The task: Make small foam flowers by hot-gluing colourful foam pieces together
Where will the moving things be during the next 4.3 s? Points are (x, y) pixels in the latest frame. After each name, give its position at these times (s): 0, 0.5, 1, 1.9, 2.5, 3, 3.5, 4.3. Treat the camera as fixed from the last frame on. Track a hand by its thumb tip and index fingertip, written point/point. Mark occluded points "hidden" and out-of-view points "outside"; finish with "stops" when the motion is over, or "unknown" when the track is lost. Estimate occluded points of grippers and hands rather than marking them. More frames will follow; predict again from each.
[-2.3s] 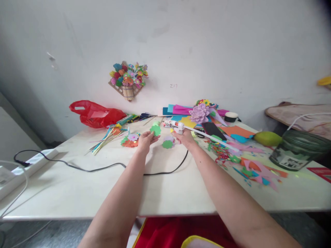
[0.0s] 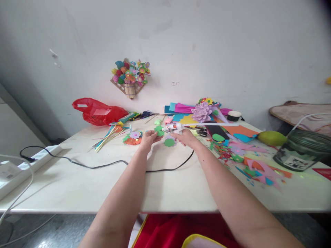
white hot glue gun: (175, 127) (176, 127) (176, 127) (176, 127) (176, 128) (180, 126) (172, 134) (162, 145)
green foam flower: (159, 131) (159, 131) (159, 131) (159, 131) (159, 131) (158, 128) (145, 122) (155, 123)
left hand: (159, 132)/(157, 133) (159, 132)/(157, 133) (159, 132)/(157, 133) (159, 132)/(157, 133) (160, 132)/(158, 133) (157, 130)/(155, 132) (146, 125)/(145, 126) (155, 127)/(153, 128)

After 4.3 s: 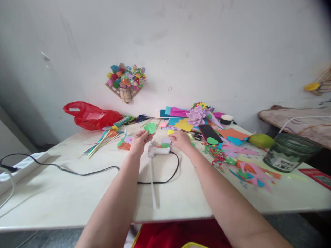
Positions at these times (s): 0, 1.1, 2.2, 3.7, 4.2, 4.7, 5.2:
green foam flower: (151, 127) (154, 130) (156, 132) (159, 136) stops
left hand: (150, 132)/(148, 132) (153, 133)/(152, 134) (155, 135)/(154, 135) (158, 137)/(157, 138) stops
right hand: (170, 139)/(169, 140) (176, 131)/(174, 135) (174, 131)/(174, 136) (170, 137)/(171, 136) (171, 134)/(173, 136) stops

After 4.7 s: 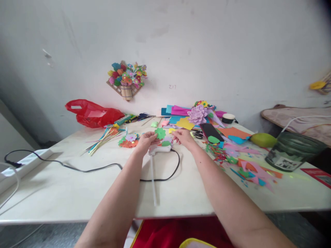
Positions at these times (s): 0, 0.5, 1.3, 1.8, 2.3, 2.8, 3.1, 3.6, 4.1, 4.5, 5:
left hand: (159, 135)/(158, 136) (160, 135)/(158, 136) (161, 137)/(160, 137) (162, 137)/(160, 137) (162, 137)/(161, 137) (163, 137)/(160, 137) (164, 138)/(161, 137) (164, 138)/(161, 138) (164, 136)/(161, 139) (167, 138)/(166, 139) (161, 132)/(163, 138)
right hand: (171, 133)/(173, 136) (172, 131)/(173, 135) (166, 133)/(166, 133) (165, 134)/(164, 134) (165, 135)/(165, 134) (167, 132)/(166, 133) (165, 135)/(171, 139) (165, 135)/(169, 139) (167, 134)/(168, 137) stops

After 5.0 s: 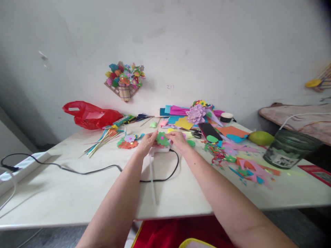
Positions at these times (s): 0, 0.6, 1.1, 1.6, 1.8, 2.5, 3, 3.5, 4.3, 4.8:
left hand: (159, 132)/(162, 139) (161, 133)/(159, 139) (162, 133)/(160, 139) (161, 133)/(159, 139) (161, 132)/(159, 139) (161, 134)/(160, 139) (162, 134)/(160, 139) (162, 135)/(160, 140) stops

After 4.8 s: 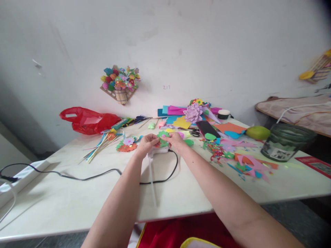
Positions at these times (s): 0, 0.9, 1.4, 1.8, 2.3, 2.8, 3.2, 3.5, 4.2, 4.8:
green foam flower: (163, 137) (153, 132) (138, 137) (128, 140) stops
tiny pink foam flower: hidden (153, 132) (138, 137) (128, 140) stops
left hand: (161, 139)/(158, 140) (150, 134)/(149, 135) unknown
right hand: (161, 136)/(166, 139) (165, 134)/(164, 138) (166, 135)/(166, 139) (168, 134)/(168, 139) (171, 135)/(170, 136) (168, 143)/(168, 140) (188, 130)/(185, 129) (192, 133)/(188, 132) (188, 136)/(188, 137) (185, 136)/(186, 138)

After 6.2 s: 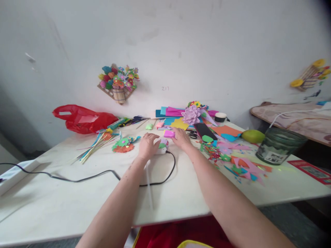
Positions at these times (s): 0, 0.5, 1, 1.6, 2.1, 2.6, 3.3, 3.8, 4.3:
magenta clay packet: (169, 134) (156, 140) stops
left hand: (160, 140)/(160, 138) (162, 147)/(158, 131) (161, 143)/(157, 137) (161, 145)/(158, 137) (162, 147)/(159, 141) (162, 146)/(159, 139) stops
right hand: (173, 137)/(171, 128) (159, 143)/(155, 129) (165, 134)/(164, 131) (162, 138)/(160, 137) (161, 142)/(159, 140) (163, 140)/(160, 141) (164, 141)/(162, 141) (164, 138)/(160, 139) (164, 140)/(162, 141)

